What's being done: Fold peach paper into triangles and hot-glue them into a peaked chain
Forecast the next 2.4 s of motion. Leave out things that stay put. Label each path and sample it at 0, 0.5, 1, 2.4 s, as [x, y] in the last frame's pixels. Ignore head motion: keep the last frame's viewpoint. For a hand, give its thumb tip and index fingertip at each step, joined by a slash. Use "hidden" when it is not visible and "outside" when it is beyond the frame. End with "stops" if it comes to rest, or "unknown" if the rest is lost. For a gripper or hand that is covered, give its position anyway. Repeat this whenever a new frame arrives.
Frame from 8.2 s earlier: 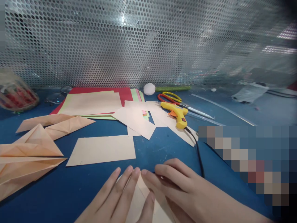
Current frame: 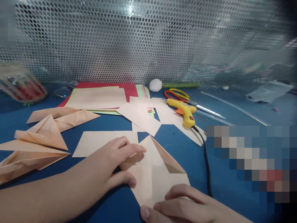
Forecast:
left hand: [133, 176]/[146, 157] [125, 155]/[145, 159] [141, 189]/[148, 184] unknown

